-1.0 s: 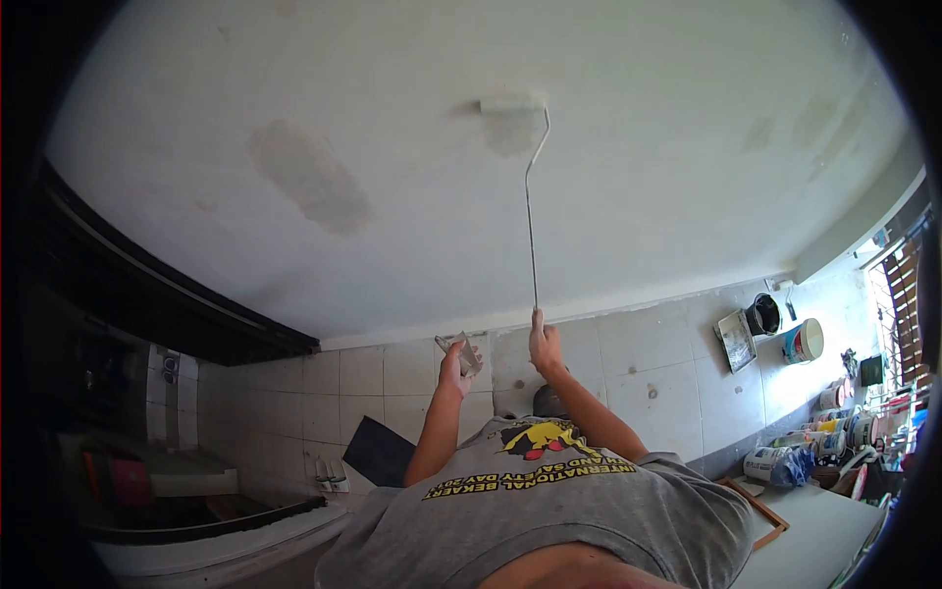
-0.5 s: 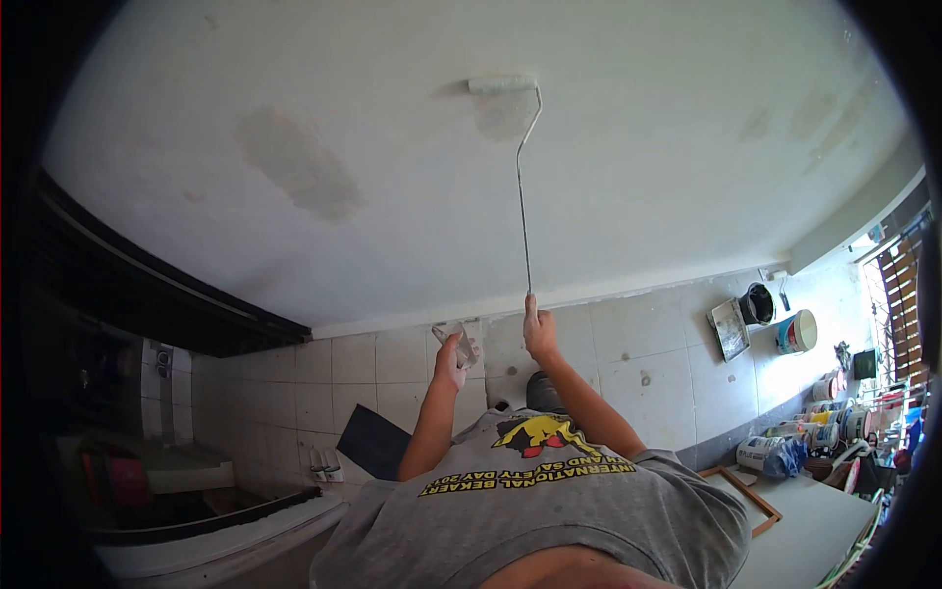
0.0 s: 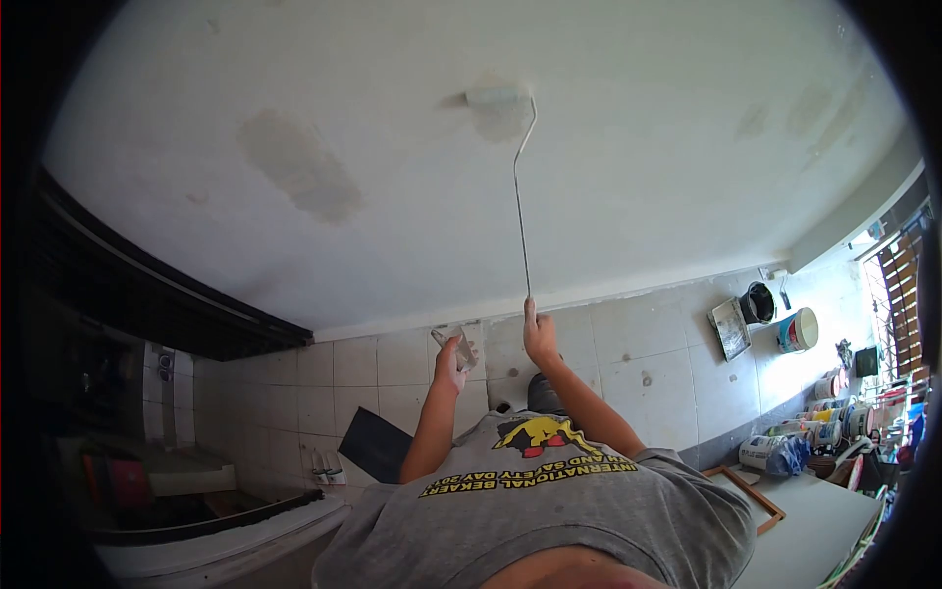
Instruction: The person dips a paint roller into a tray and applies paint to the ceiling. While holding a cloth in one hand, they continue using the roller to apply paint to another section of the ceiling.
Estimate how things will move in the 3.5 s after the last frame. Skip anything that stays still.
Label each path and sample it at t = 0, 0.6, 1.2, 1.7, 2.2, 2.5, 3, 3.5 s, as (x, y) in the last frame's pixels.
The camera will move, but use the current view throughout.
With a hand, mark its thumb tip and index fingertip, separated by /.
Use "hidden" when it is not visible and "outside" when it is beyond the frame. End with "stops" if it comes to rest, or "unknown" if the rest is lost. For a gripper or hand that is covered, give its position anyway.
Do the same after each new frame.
long-handled paint roller: (517, 180) (522, 185) (526, 178) (527, 184) (526, 206) (526, 178) (528, 208) (523, 208)
right hand: (528, 301)/(532, 333) (540, 312)/(543, 339) (533, 306)/(532, 336) (535, 310)/(533, 340) (538, 323)/(539, 352) (539, 303)/(541, 334) (542, 325)/(546, 356) (537, 322)/(540, 353)

